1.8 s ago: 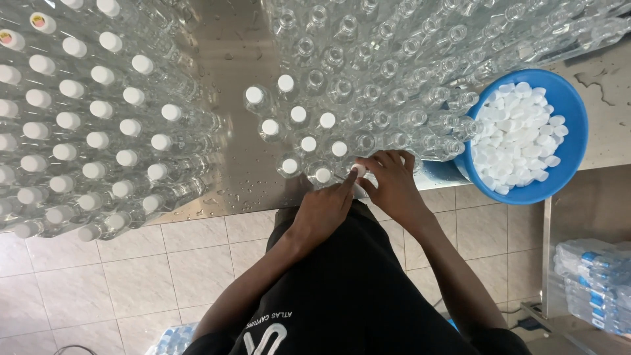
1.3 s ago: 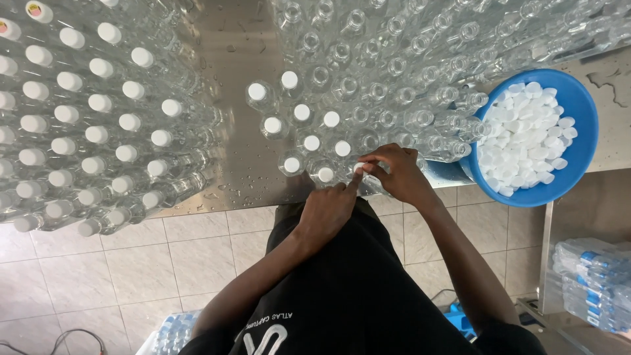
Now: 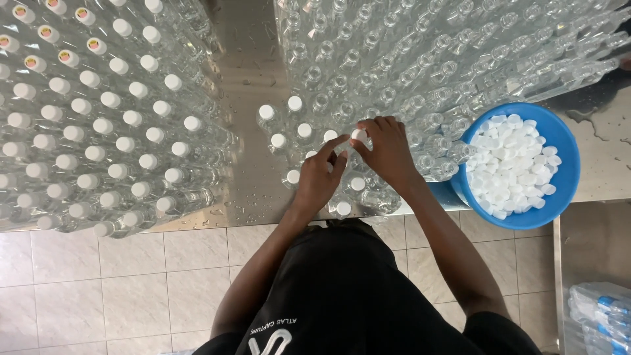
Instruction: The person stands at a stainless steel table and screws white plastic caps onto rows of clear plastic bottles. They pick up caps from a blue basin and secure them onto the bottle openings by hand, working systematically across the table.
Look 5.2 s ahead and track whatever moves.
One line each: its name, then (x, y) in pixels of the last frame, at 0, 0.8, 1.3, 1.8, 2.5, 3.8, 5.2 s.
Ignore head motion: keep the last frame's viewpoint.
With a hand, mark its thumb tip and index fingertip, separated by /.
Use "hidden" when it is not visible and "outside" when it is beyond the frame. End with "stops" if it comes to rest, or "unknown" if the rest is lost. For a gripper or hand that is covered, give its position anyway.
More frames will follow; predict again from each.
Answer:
white bottle cap: hidden hidden (352, 159) (370, 157) (367, 159) (372, 163) (372, 163)
left hand: (344, 156)/(349, 137) (347, 151)/(352, 140) (354, 137)/(356, 121) (354, 164)/(365, 155) (349, 172)/(363, 162) (399, 210)/(405, 195) (455, 211)/(460, 202)
right hand: (352, 142)/(359, 129) (354, 132)/(355, 128) (349, 169)/(353, 150) (364, 164)/(368, 153) (366, 155)/(368, 156) (412, 215)/(416, 199) (487, 205)/(477, 191)

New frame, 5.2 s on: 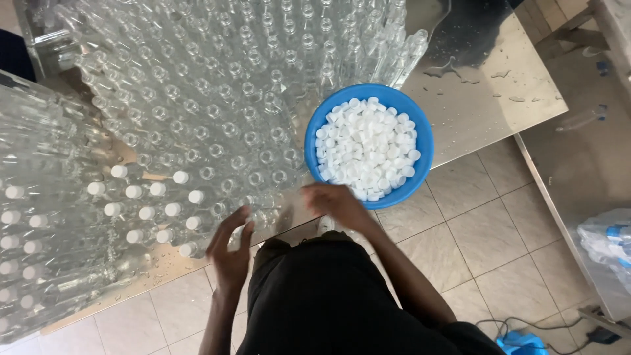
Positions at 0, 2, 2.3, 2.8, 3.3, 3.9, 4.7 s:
handful of white bottle caps: hidden (365, 116) (361, 140) (365, 152) (361, 154) (322, 159) (114, 248)
white bottle cap: hidden hidden hidden hidden (402, 147) (381, 151) (215, 210)
left hand: (253, 221)/(249, 212) (379, 117)/(365, 101) (381, 134)/(377, 125) (372, 146)/(374, 138) (372, 142)/(367, 133) (318, 134)/(327, 126) (94, 231)/(114, 213)
right hand: (310, 199)/(301, 189) (413, 188)/(412, 188) (432, 188)/(463, 185) (373, 151)/(378, 136) (397, 151)/(409, 138) (376, 155)/(378, 144) (212, 219)/(215, 203)

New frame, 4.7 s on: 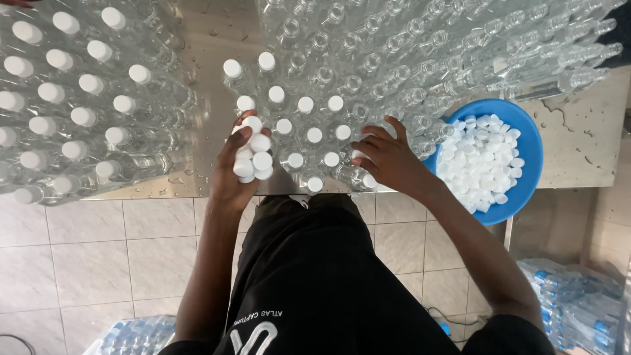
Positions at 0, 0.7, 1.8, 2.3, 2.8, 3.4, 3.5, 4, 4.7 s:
handful of white bottle caps: (252, 154) (316, 146) (297, 138) (306, 135) (320, 138) (299, 139) (295, 141) (294, 144) (306, 155)
white bottle cap: hidden hidden hidden hidden (330, 131) (354, 79) stops
left hand: (248, 127)/(255, 111) (318, 123)/(320, 108) (295, 115)/(297, 102) (308, 113)/(311, 102) (324, 116)/(328, 105) (299, 119)/(303, 110) (295, 120)/(299, 111) (295, 121)/(298, 115) (310, 130)/(318, 118)
right hand: (348, 162)/(351, 145) (354, 153)/(354, 139) (357, 110)/(360, 104) (356, 109)/(356, 106) (332, 137)/(325, 110) (351, 83)/(352, 74) (351, 83)/(351, 75) (352, 81)/(347, 78) (315, 140)/(307, 122)

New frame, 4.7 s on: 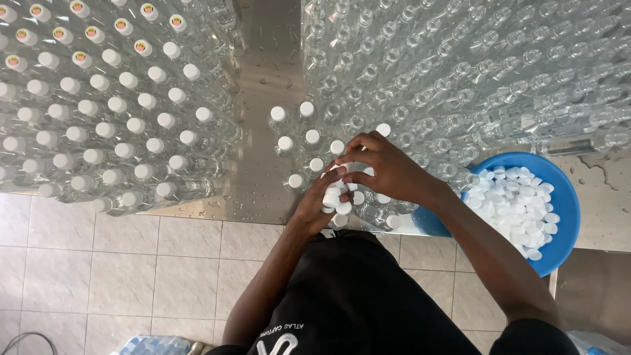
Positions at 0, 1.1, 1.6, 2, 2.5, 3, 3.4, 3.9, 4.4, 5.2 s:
handful of white bottle caps: (336, 192) (321, 189) (320, 187) (315, 176) (298, 180) (289, 186) (296, 183) (325, 179) (342, 184) (336, 188)
white bottle cap: hidden hidden hidden (320, 153) (336, 106) (333, 106) (332, 103) (334, 109) stops
white bottle cap: hidden hidden hidden hidden hidden hidden hidden (337, 188) (368, 201) (412, 205)
left hand: (342, 170)/(349, 160) (322, 167)/(332, 160) (327, 159)/(330, 160) (317, 151)/(320, 153) (300, 156)/(304, 150) (287, 163)/(292, 157) (295, 158)/(301, 153) (325, 152)/(330, 149) (344, 154)/(352, 152) (342, 163)/(349, 161)
right hand: (345, 180)/(340, 163) (350, 119)/(348, 116) (324, 178)/(318, 155) (321, 159)/(313, 146) (335, 112)/(332, 96) (324, 111)/(331, 107) (327, 111)/(330, 102) (332, 198)/(337, 172) (364, 207)/(371, 187) (414, 199)/(411, 196)

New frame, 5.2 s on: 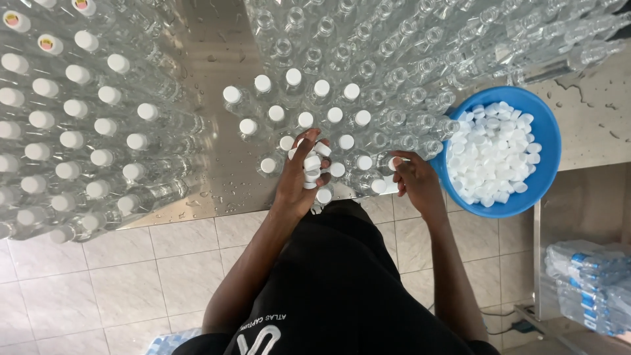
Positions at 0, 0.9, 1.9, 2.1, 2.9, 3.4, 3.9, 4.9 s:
handful of white bottle caps: (313, 164) (359, 175) (346, 179) (344, 179) (354, 176) (370, 185) (389, 197) (412, 201)
white bottle cap: hidden (371, 183) (379, 135) stops
white bottle cap: hidden hidden hidden hidden hidden (386, 174) (443, 144) (435, 142)
left hand: (313, 135)/(321, 131) (374, 153)/(378, 153) (347, 157)/(350, 155) (344, 156)/(349, 153) (359, 159)/(364, 149) (382, 171)/(385, 150) (403, 184)/(403, 161) (428, 184)/(427, 171)
right hand: (396, 158)/(393, 154) (371, 194)/(374, 171) (379, 131)/(379, 132) (381, 134)/(380, 132) (383, 159)/(379, 143) (394, 174)/(379, 164) (435, 150)/(440, 137) (439, 141)/(430, 137)

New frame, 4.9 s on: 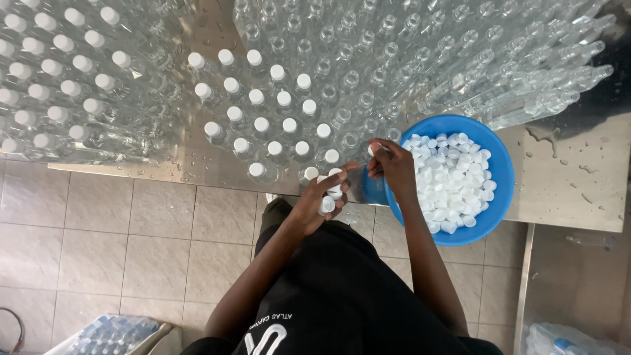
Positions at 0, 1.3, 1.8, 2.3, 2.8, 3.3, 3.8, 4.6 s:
handful of white bottle caps: (331, 191) (282, 164) (289, 163) (280, 161) (265, 141) (232, 129) (265, 124) (290, 134)
white bottle cap: hidden hidden hidden (291, 145) (296, 122) (344, 114) (347, 117) hidden
left hand: (344, 175)/(355, 168) (276, 131)/(309, 144) (289, 132)/(305, 145) (268, 124)/(298, 145) (268, 115)/(282, 128) (228, 103)/(246, 112) (253, 100)/(280, 104) (290, 100)/(313, 120)
right hand: (374, 145)/(371, 142) (342, 142)/(347, 138) (344, 137)/(347, 130) (284, 159)/(288, 136) (291, 132)/(289, 110) (337, 121)/(339, 109) (344, 119)/(342, 116) (312, 124)/(310, 107)

